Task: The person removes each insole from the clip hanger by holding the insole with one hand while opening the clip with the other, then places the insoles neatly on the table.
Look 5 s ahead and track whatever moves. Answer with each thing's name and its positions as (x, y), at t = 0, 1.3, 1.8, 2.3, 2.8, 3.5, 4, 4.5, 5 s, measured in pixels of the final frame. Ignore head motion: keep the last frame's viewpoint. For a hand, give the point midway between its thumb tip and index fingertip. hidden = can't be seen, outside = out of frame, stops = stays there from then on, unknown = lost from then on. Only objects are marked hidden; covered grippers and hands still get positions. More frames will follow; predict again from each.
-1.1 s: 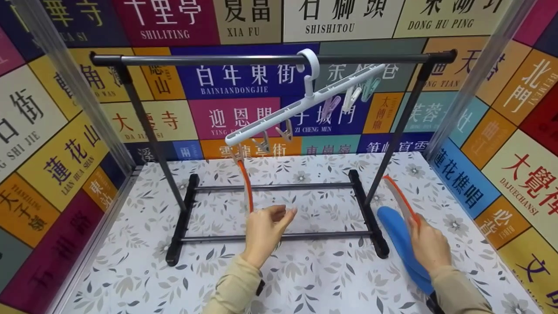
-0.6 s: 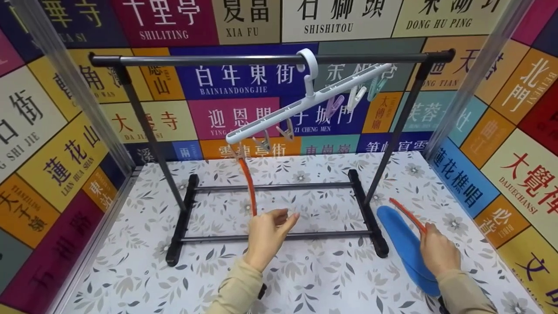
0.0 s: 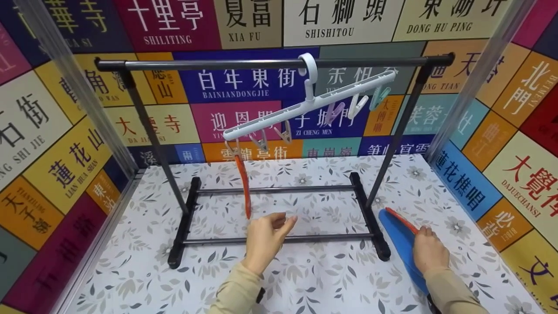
orange-red patterned insole: (412, 229) (416, 250) stops
orange-red patterned insole: (245, 184) (245, 184) (245, 184) (245, 184) (245, 184) (240, 169) (245, 168) (245, 174) (243, 182)
left hand: (298, 212) (265, 196) (236, 170) (231, 144) (230, 132) (248, 124) (250, 127) (250, 135) (246, 136)
right hand: (427, 231) (382, 216) (339, 202) (292, 192) (263, 182) (258, 177) (257, 178) (261, 180) (260, 188)

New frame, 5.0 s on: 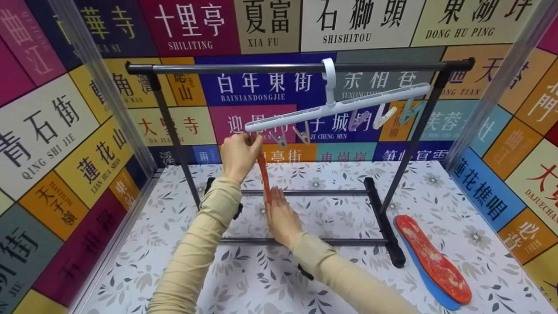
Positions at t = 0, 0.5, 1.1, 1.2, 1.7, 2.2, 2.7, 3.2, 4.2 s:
orange-red patterned insole: (265, 179) (270, 189) (305, 191) (309, 189) (324, 187) (349, 188) (368, 195) (403, 208) (435, 238)
white clip hanger: (331, 108) (327, 110) (325, 108) (322, 109) stops
left hand: (263, 138) (259, 135) (252, 130) (250, 128) (240, 135) (246, 160) (262, 178) (264, 192) (278, 215)
right hand: (275, 190) (282, 201) (310, 207) (314, 205) (330, 199) (358, 195) (379, 202) (420, 215) (460, 242)

